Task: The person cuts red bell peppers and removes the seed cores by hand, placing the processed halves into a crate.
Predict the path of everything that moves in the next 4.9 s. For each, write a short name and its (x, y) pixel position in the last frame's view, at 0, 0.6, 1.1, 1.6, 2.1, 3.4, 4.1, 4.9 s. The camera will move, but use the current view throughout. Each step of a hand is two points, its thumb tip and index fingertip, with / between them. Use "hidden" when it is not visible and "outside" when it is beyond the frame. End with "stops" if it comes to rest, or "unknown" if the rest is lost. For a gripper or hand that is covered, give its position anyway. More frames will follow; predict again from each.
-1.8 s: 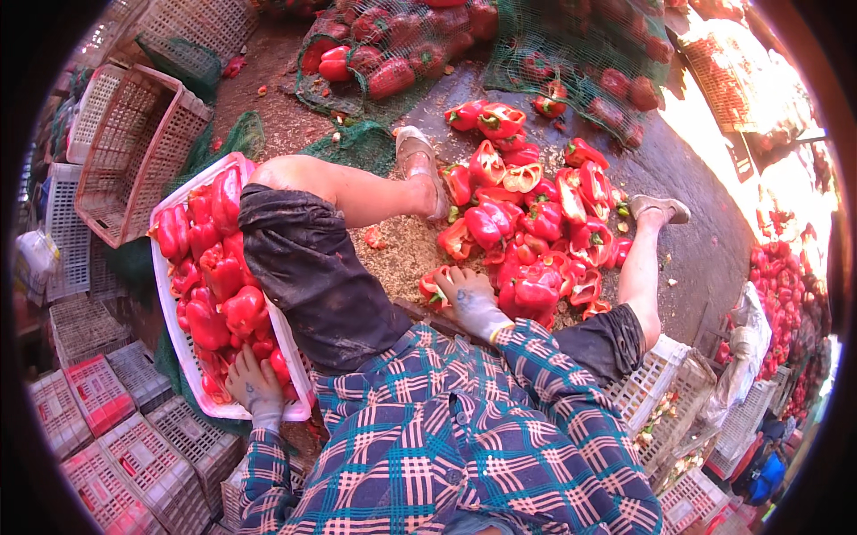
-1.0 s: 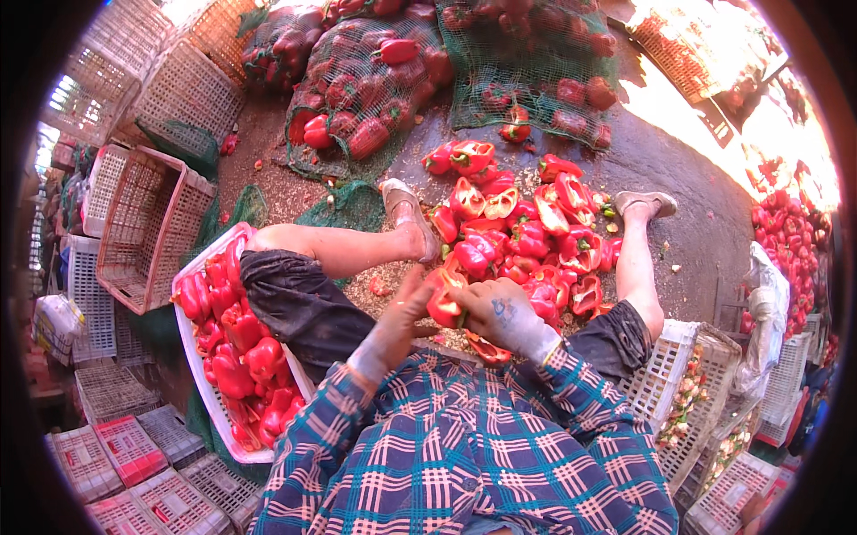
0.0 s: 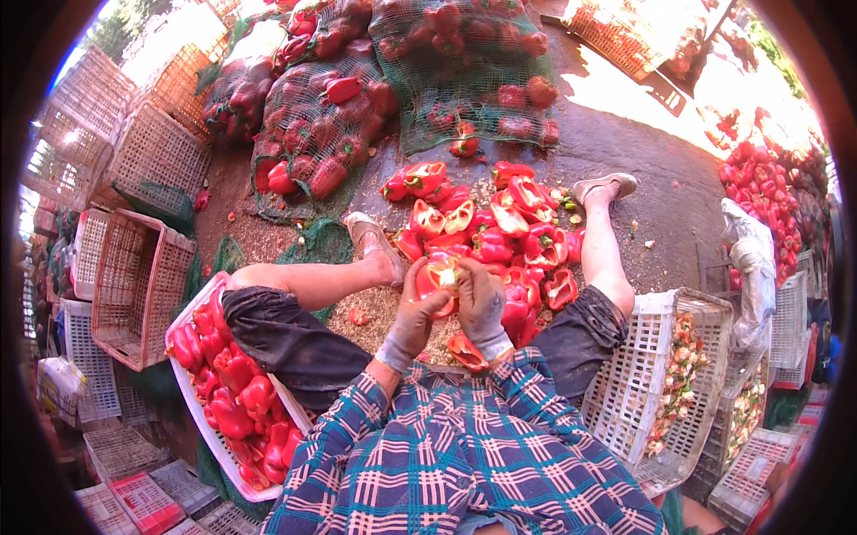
red bell pepper half: (438, 284) (467, 296) (448, 278) (243, 455) hidden hidden hidden hidden
red bell pepper half: (467, 352) (467, 352) (467, 352) (467, 352) (463, 350) (398, 303) (409, 290) (416, 304)
left hand: (446, 296)/(432, 260) (461, 319)/(457, 265) (452, 310)/(438, 258) (255, 463)/(230, 457) (227, 444)/(211, 442) (382, 295)/(391, 286) (394, 287)/(399, 275) (423, 303)/(428, 284)
right hand: (467, 269)/(467, 259) (625, 333)/(632, 321) (472, 302)/(465, 309) (491, 264)/(484, 255) (476, 354)/(470, 335) (473, 355)/(469, 350) (425, 314)/(419, 306) (424, 308)/(414, 294)

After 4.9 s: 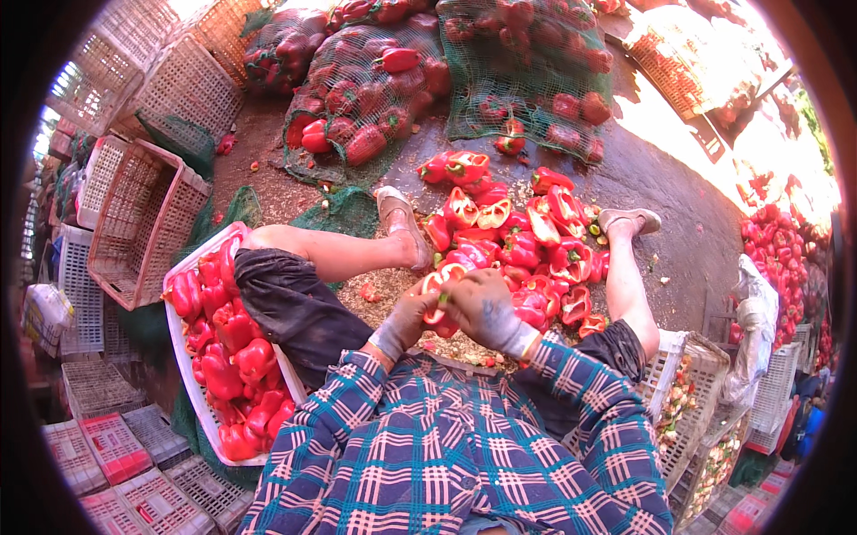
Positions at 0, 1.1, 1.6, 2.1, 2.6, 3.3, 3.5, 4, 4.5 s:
red bell pepper half: (441, 294) (213, 409) hidden hidden hidden hidden hidden hidden hidden
split red bell pepper: (530, 309) (530, 309) (530, 309) (508, 312) (490, 267) (469, 274) (469, 282) (456, 281) (456, 288)
left hand: (445, 294)/(452, 276) (223, 415)/(206, 408) (213, 403)/(196, 395) (275, 290)/(262, 256) (477, 270)/(488, 260) (468, 291)/(463, 258) (467, 289)/(461, 263) (451, 285)/(450, 259) (457, 291)/(455, 264)
right hand: (449, 300)/(441, 285) (571, 260)/(563, 251) (687, 384)/(708, 378) (511, 316)/(499, 293) (524, 273)/(513, 242) (476, 286)/(491, 264) (480, 278)/(494, 268) (613, 284)/(632, 265) (550, 301)/(570, 273)

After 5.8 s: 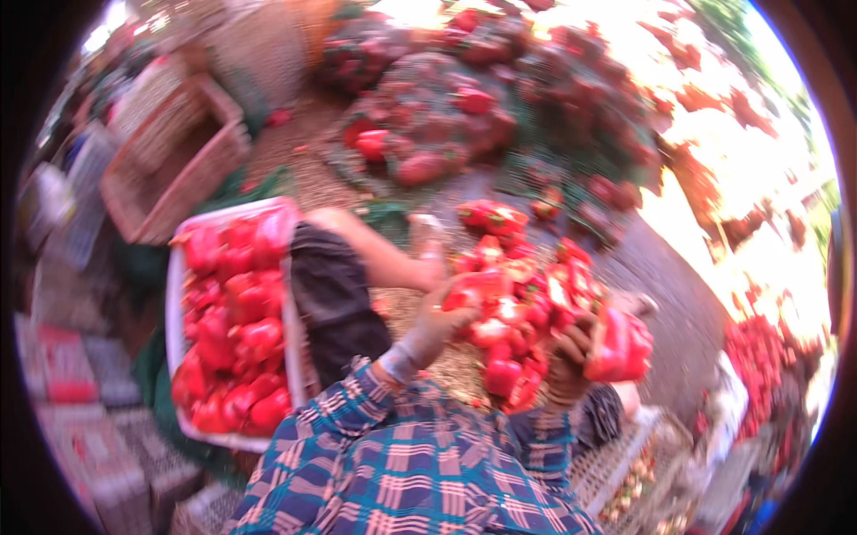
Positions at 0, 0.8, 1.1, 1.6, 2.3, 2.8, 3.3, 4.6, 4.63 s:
split red bell pepper: (479, 300) (200, 296) (187, 307) (187, 307) (187, 307) (187, 307) (187, 307) hidden hidden
red bell pepper half: (616, 345) (458, 303) (343, 320) (181, 349) (195, 369) stops
red bell pepper half: (632, 348) (506, 296) (358, 312) (206, 329) (227, 327) (307, 285) (354, 290) (164, 332) (168, 333)
left hand: (474, 313)/(472, 279) (208, 317)/(194, 291) (180, 324)/(169, 301) (149, 379)/(155, 343) (209, 345)/(209, 296) (267, 266)/(308, 230) (346, 250)/(372, 242) (146, 320)/(151, 309) (155, 320)/(157, 313)
right hand: (611, 333)/(607, 325) (481, 311)/(475, 292) (366, 276)/(349, 269) (211, 308)/(204, 293) (247, 345)/(244, 316) (324, 334)/(308, 282) (362, 333)/(363, 299) (430, 271)/(425, 269) (432, 270)/(427, 267)

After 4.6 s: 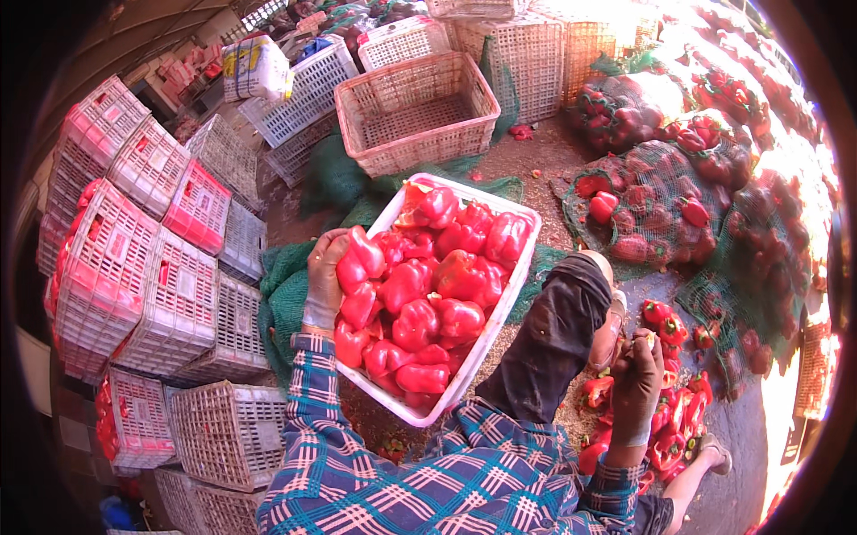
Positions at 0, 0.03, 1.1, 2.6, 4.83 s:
left hand: (350, 238)/(356, 233) (353, 243)/(355, 238) (342, 230)/(343, 223) (633, 408)/(639, 404) (620, 411)/(631, 405)
right hand: (643, 340)/(639, 336) (643, 340)/(639, 336) (732, 450)/(732, 448) (605, 439)/(634, 432) (642, 485)/(659, 487)

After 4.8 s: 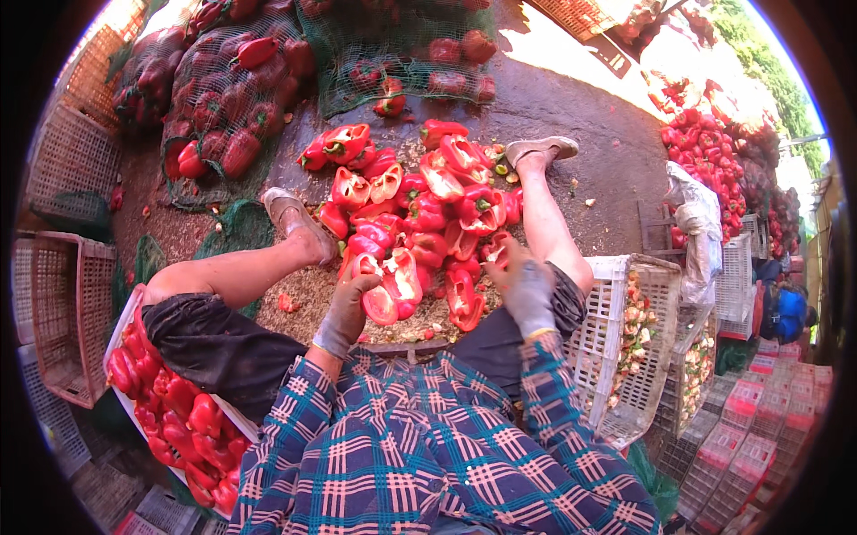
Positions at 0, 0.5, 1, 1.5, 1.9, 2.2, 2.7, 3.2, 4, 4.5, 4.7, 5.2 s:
split red bell pepper: (391, 286) (386, 283) (396, 262) (384, 251) (237, 281) (95, 404) (134, 381) (144, 369) hidden hidden hidden hidden
red bell pepper half: (463, 300) (451, 297) (468, 277) (409, 266) (232, 310) (97, 407) (135, 383) (146, 372) hidden hidden hidden hidden
red bell pepper half: hidden hidden hidden hidden hidden hidden hidden hidden (459, 315) (376, 288) (373, 280) (365, 265)
left hand: (375, 279)/(380, 255) (377, 274)/(372, 255) (387, 256)/(371, 244) (379, 263)/(377, 227) (219, 318)/(194, 282) (102, 421)/(85, 423) (112, 378)/(111, 381) (111, 365)/(103, 358) (299, 248)/(302, 218) (366, 281)/(370, 276) (359, 272)/(363, 267) (350, 260)/(353, 256)
right hand: (498, 271)/(517, 248) (466, 287)/(473, 274) (478, 264)/(490, 255) (414, 233)/(410, 216) (217, 294)/(168, 259) (216, 340)/(184, 320) (211, 316)/(185, 300) (221, 270)/(206, 248) (462, 304)/(465, 296) (418, 259)/(436, 236) (421, 272)/(445, 238) (454, 240)/(463, 226)

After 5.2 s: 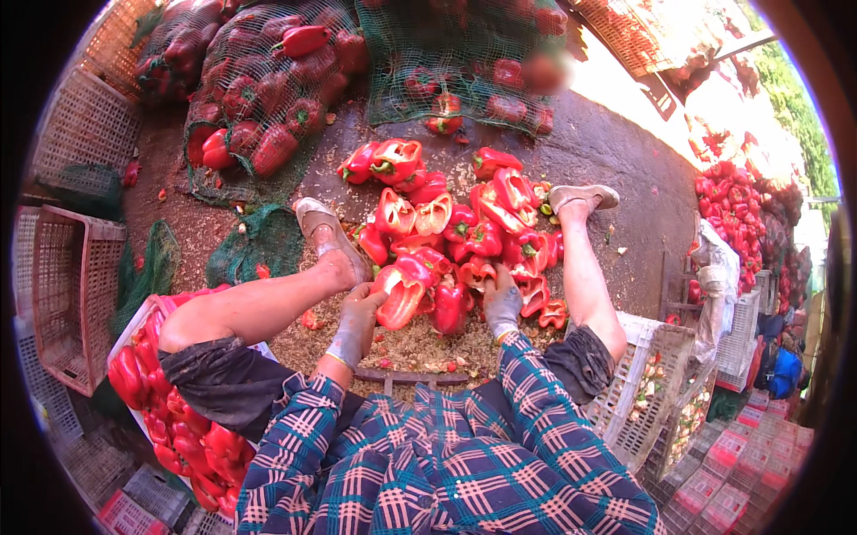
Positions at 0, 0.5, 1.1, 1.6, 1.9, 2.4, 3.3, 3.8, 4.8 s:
red bell pepper half: (399, 297) (402, 298) (390, 289) (424, 264) (180, 380) (170, 398) hidden hidden hidden
red bell pepper half: (478, 274) (411, 284) (404, 270) (432, 253) (185, 378) (175, 395) hidden hidden hidden
red bell pepper half: (418, 267) (418, 267) (418, 267) (418, 267) (418, 267) (418, 267) (389, 234) (172, 366) hidden
red bell pepper half: hidden hidden hidden hidden hidden (390, 291) (390, 291) (393, 290) (398, 332)
left hand: (384, 291)/(387, 285) (384, 275)/(401, 266) (378, 278)/(386, 264) (405, 288)/(399, 244) (182, 386)/(130, 324) (173, 392)/(149, 383) (330, 288)/(341, 272) (153, 369)/(148, 349) (399, 344)/(391, 291)
right hand: (489, 276)/(498, 263) (424, 282)/(426, 269) (436, 272)/(456, 259) (416, 295)/(407, 307) (248, 399)/(240, 365) (406, 267)/(420, 240) (383, 242)/(405, 210) (405, 297)/(397, 265) (397, 289)/(379, 297)

